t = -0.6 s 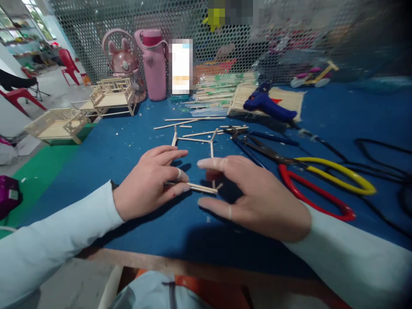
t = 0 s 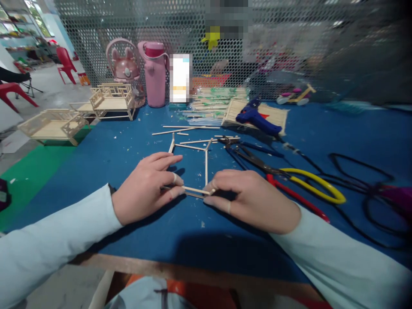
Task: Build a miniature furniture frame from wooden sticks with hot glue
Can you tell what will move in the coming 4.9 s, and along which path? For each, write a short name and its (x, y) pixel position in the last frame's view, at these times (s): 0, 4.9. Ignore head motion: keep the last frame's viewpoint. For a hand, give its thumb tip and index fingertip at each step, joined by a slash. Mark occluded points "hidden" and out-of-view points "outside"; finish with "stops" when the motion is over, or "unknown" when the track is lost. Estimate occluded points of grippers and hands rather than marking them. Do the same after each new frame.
blue hot glue gun: (256, 118) (300, 122)
right hand: (205, 196)/(205, 199) (281, 130)/(297, 113)

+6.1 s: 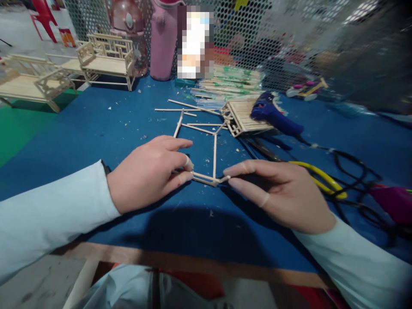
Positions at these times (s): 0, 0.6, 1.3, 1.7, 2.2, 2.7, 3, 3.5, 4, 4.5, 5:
left hand: (191, 171)/(188, 174) (192, 171)/(189, 174) (191, 172)/(188, 173) (191, 173)/(189, 174) (166, 178)/(177, 155) (170, 175)/(172, 161) (170, 171)/(171, 162) (173, 172)/(175, 161) (176, 168)/(178, 167) stops
right hand: (229, 176)/(223, 179) (232, 180)/(222, 178) (207, 176)/(208, 174) (206, 173)/(203, 175) (209, 171)/(205, 179) (212, 171)/(209, 181) (211, 171)/(208, 181) (212, 171)/(210, 182) (212, 170)/(210, 182) (215, 181)/(215, 162) (232, 177)/(224, 180)

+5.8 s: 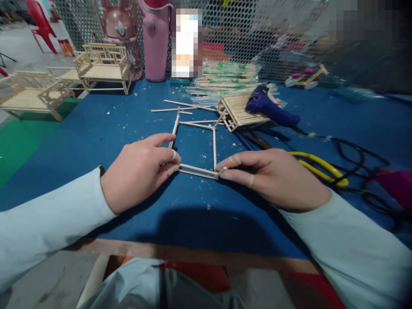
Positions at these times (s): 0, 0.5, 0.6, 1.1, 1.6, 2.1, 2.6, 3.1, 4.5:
wooden stick frame: (195, 149) (194, 148) (195, 147) (199, 133) (197, 129) (189, 128) stops
left hand: (175, 164)/(177, 165) (170, 166)/(179, 140) (170, 166)/(177, 137) (174, 169)/(183, 141) (164, 166)/(181, 140) (178, 134)/(196, 135) (194, 147)/(200, 140) (192, 146)/(195, 145) (187, 149)/(190, 140)
right hand: (219, 172)/(214, 172) (218, 171)/(215, 173) (218, 168)/(216, 171) (226, 138)/(231, 144) (214, 128)/(217, 134) (196, 126)/(200, 133) (213, 128)/(198, 126) (209, 135)/(191, 127) unknown

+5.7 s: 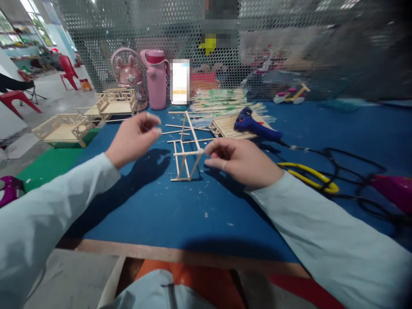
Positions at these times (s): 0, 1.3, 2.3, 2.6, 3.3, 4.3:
wooden stick frame: (187, 149) (198, 146) (193, 147) (193, 147) (193, 147) (195, 144)
left hand: (159, 129)/(162, 125) (178, 137)/(183, 135) (170, 166)/(176, 164) (174, 176)/(177, 176) (175, 174)/(176, 177) (177, 169)/(180, 171)
right hand: (205, 162)/(204, 159) (200, 172)/(200, 176) (195, 172)/(194, 175) (204, 168)/(197, 163) (234, 134)/(237, 139) (199, 174)/(196, 174)

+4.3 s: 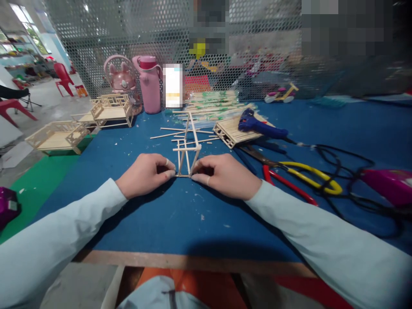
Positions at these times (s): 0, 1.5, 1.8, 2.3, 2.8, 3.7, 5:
left hand: (172, 172)/(175, 174) (181, 168)/(184, 169) (182, 169)/(182, 171) (183, 170)/(184, 165) (182, 169)/(182, 168) (184, 158)/(190, 154) (182, 157)/(187, 154)
right hand: (194, 176)/(191, 176) (189, 176)/(189, 177) (204, 168)/(195, 162) (192, 149)/(184, 146) (192, 149)/(184, 147) (192, 149)/(184, 149) (189, 151)/(186, 151)

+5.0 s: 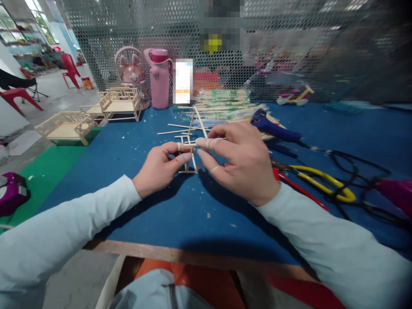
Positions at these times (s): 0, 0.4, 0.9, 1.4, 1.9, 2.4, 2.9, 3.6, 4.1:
left hand: (191, 154)/(196, 152) (188, 155)/(189, 145) (189, 152)/(190, 146) (189, 152)/(190, 146) (192, 154)/(185, 134) (190, 154)/(186, 136) (191, 151)/(191, 143) (189, 151)/(191, 147) (190, 151)/(191, 148)

